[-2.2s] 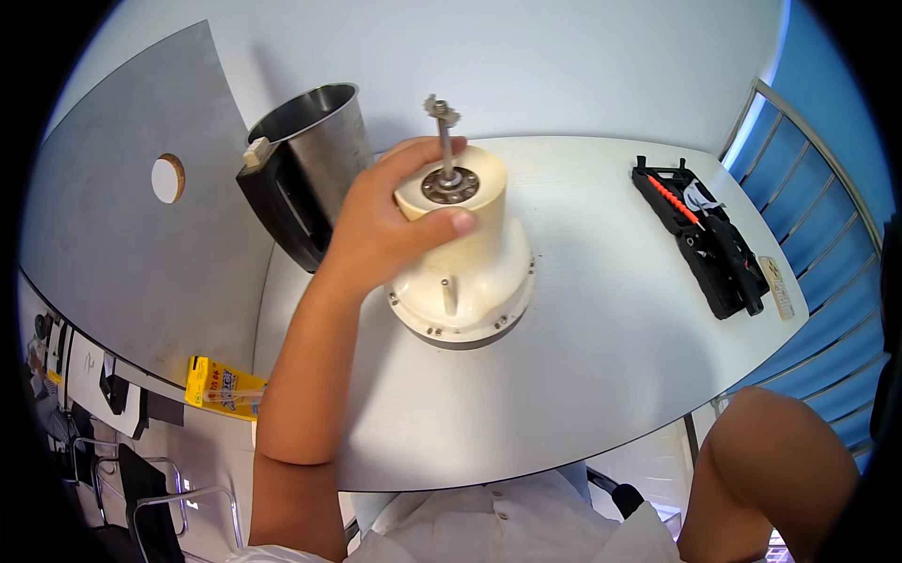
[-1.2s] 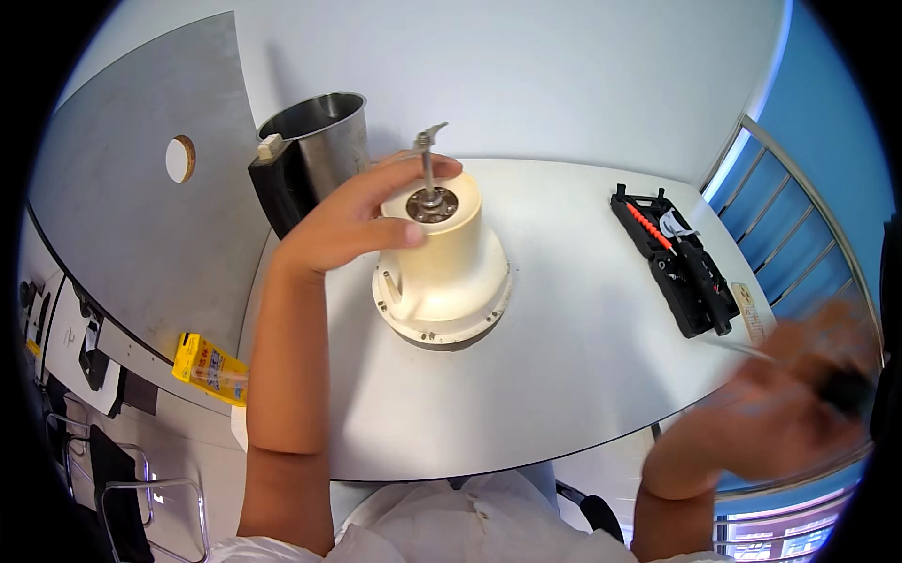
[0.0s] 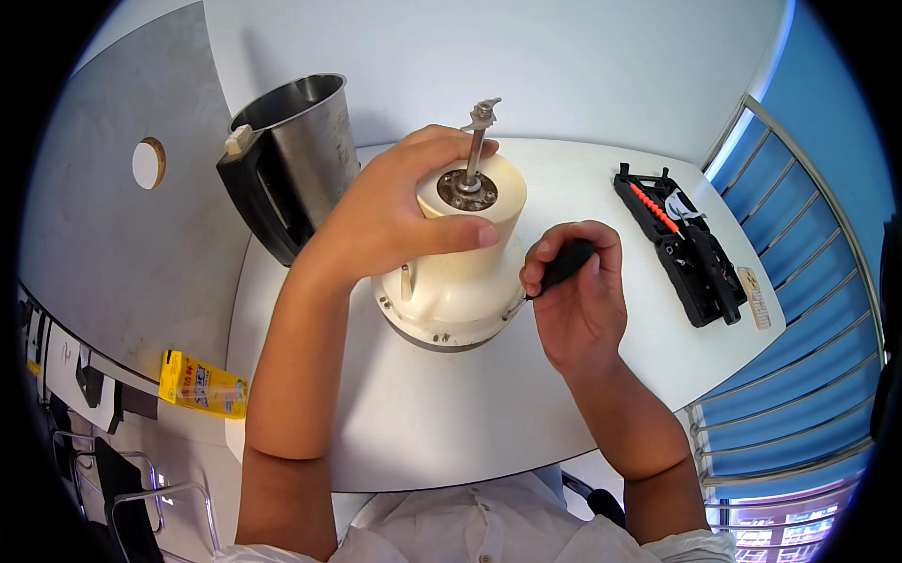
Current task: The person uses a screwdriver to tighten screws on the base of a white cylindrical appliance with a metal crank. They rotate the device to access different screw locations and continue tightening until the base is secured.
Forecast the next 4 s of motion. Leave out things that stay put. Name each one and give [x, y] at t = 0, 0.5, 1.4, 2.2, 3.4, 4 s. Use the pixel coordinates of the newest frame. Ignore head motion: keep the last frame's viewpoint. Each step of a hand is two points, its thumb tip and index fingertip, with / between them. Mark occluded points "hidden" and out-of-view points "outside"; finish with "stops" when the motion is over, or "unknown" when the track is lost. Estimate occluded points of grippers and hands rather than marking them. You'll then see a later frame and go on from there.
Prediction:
black-handled screwdriver: [552, 276] [537, 264] [530, 265] [529, 266] [531, 260] [540, 269]
left hand: [491, 238]/[481, 155] [487, 240]/[485, 157] [477, 237]/[472, 155] [478, 236]/[469, 153] [483, 228]/[464, 154] [481, 224]/[462, 150]
right hand: [602, 259]/[572, 234] [541, 250]/[560, 217] [525, 267]/[543, 231] [550, 253]/[538, 249] [566, 241]/[534, 205] [585, 239]/[537, 233]

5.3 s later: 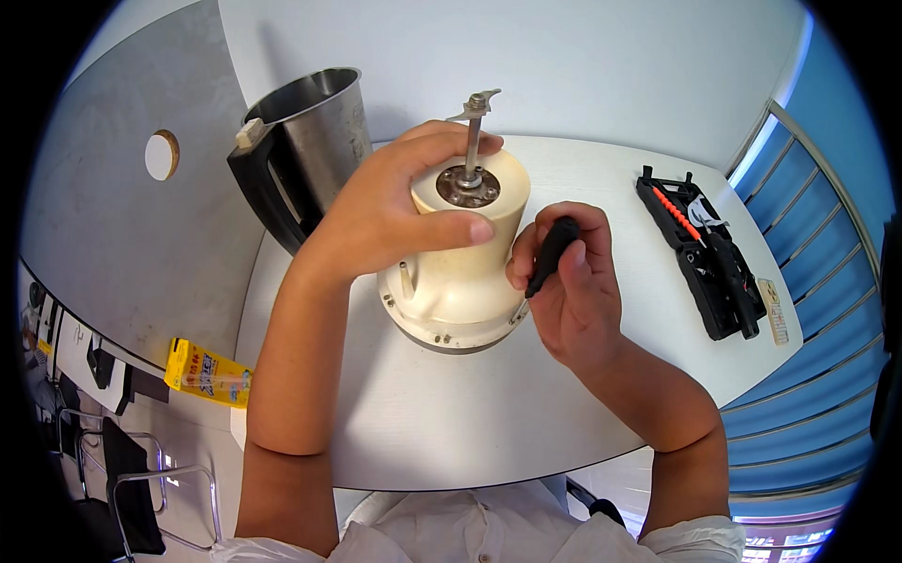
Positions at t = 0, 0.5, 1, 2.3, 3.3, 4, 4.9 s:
black-handled screwdriver: [544, 265] [552, 269] [549, 264] [548, 268] [570, 246] [563, 253] [556, 258]
left hand: [495, 234]/[482, 151] [497, 233]/[481, 151] [496, 234]/[483, 152] [492, 230]/[479, 149] [455, 241]/[461, 141] [466, 250]/[478, 158] unknown
right hand: [578, 245]/[549, 204] [590, 248]/[558, 210] [587, 244]/[560, 209] [585, 257]/[546, 212] [598, 219]/[582, 178] [595, 233]/[572, 194] [585, 235]/[549, 203]

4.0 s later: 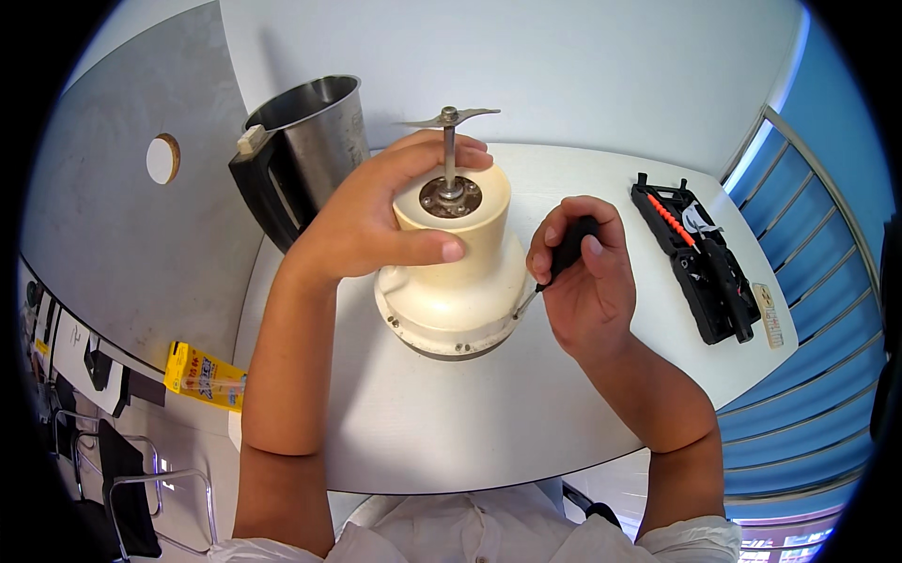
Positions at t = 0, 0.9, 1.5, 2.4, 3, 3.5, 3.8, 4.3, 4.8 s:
right hand: [590, 241]/[567, 203] [579, 243]/[544, 211] [581, 233]/[545, 208] [588, 235]/[548, 238] [600, 225]/[555, 232] [604, 224]/[566, 223] [604, 227]/[557, 236] [602, 232]/[551, 237] [609, 239]/[574, 235]

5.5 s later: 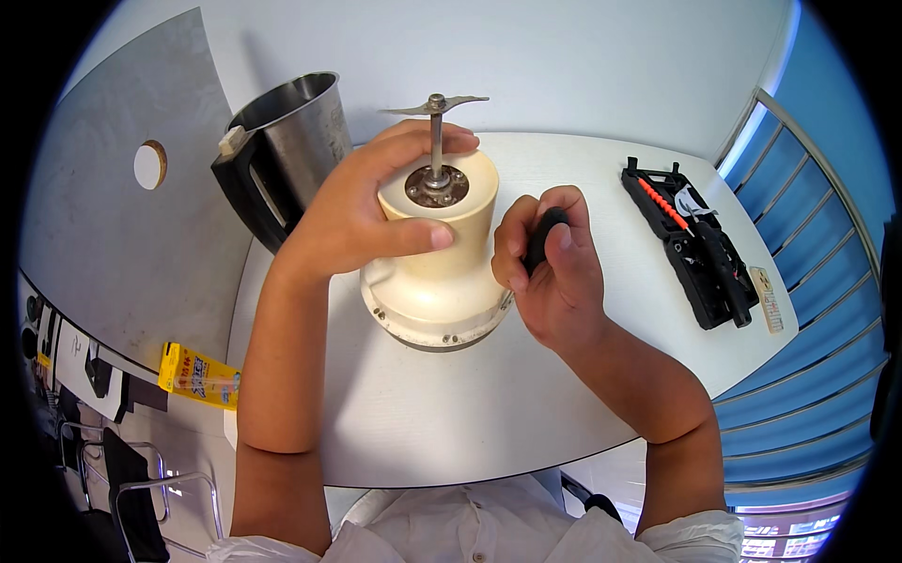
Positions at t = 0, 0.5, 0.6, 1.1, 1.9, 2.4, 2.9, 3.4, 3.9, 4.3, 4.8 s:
black-handled screwdriver: [536, 251] [530, 253] [536, 252] [525, 249] [542, 254] [533, 257] [532, 254] [564, 244] [528, 234] [510, 253] [556, 218]
left hand: [453, 242]/[462, 148] [454, 244]/[466, 148] [453, 243]/[464, 148] [449, 238]/[459, 145] [451, 241]/[464, 146] [450, 237]/[466, 151] [453, 243]/[464, 148] [451, 236]/[457, 143] [436, 228]/[436, 130] [466, 218]/[421, 122] [446, 223]/[420, 126]
right hand: [579, 219]/[535, 215] [578, 208]/[515, 228] [584, 209]/[526, 218] [565, 214]/[518, 222] [589, 211]/[534, 223] [582, 213]/[515, 227] [589, 220]/[524, 229] [630, 195]/[567, 229] [495, 241]/[501, 235] [480, 268]/[482, 250] [607, 191]/[558, 179]

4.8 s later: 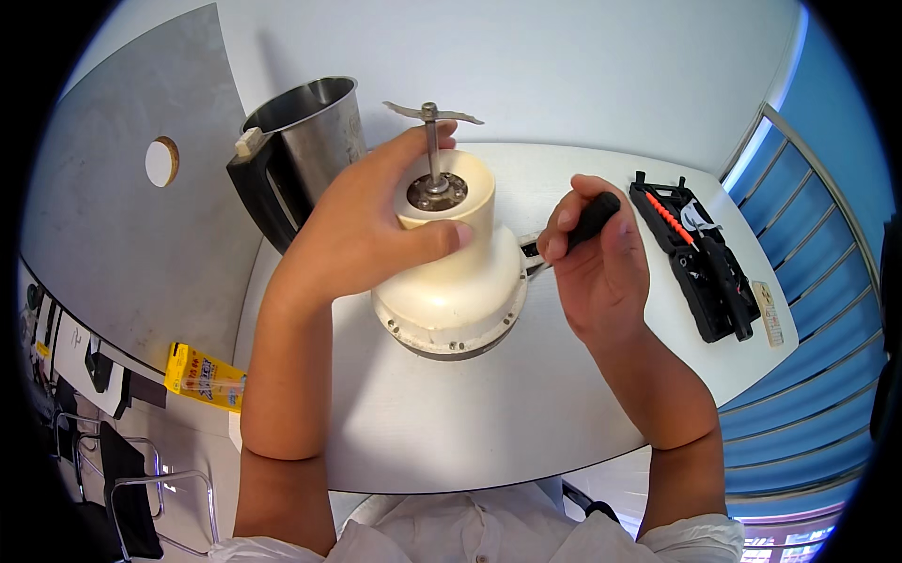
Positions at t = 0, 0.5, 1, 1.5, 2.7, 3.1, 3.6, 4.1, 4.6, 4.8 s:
black-handled screwdriver: [576, 235] [555, 259] [543, 266] [539, 267] [539, 287] [542, 270] [530, 289] [541, 277] [545, 265] [545, 266]
left hand: [471, 236]/[444, 137] [497, 241]/[457, 155] [492, 245]/[468, 150] [488, 236]/[462, 149] [492, 250]/[478, 162] [488, 240]/[472, 152] [480, 234]/[468, 151] [490, 236]/[473, 152] stops
right hand: [627, 211]/[579, 197] [598, 235]/[564, 221] [574, 249]/[551, 225] [561, 257]/[552, 225] [546, 283]/[540, 253] [526, 277]/[544, 233] [538, 288]/[524, 263] [549, 254]/[538, 230] [584, 243]/[539, 214] [585, 237]/[549, 217]

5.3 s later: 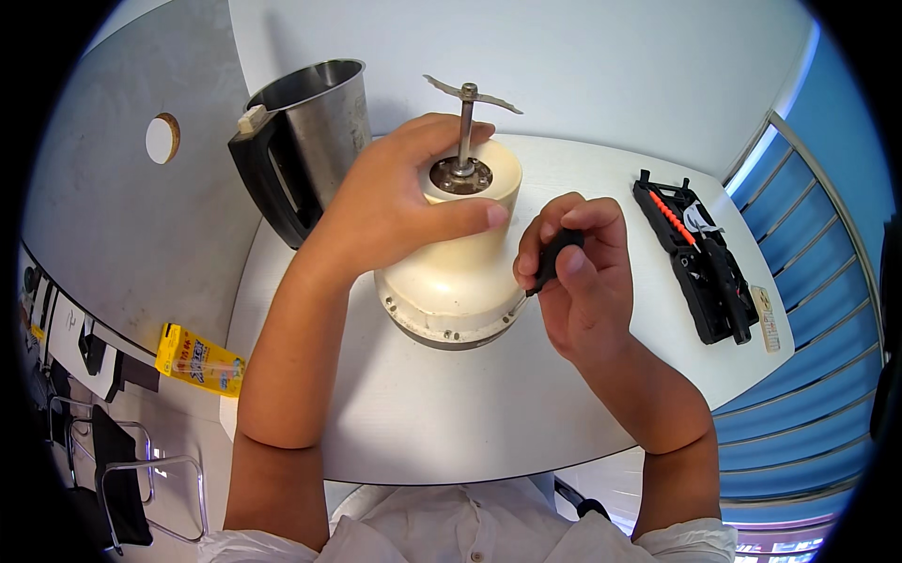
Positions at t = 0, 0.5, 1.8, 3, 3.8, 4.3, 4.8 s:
right hand: [569, 255]/[569, 221] [574, 243]/[562, 217] [588, 221]/[553, 195] [572, 244]/[558, 209] [582, 246]/[569, 216] [586, 232]/[553, 229] [594, 222]/[577, 206]

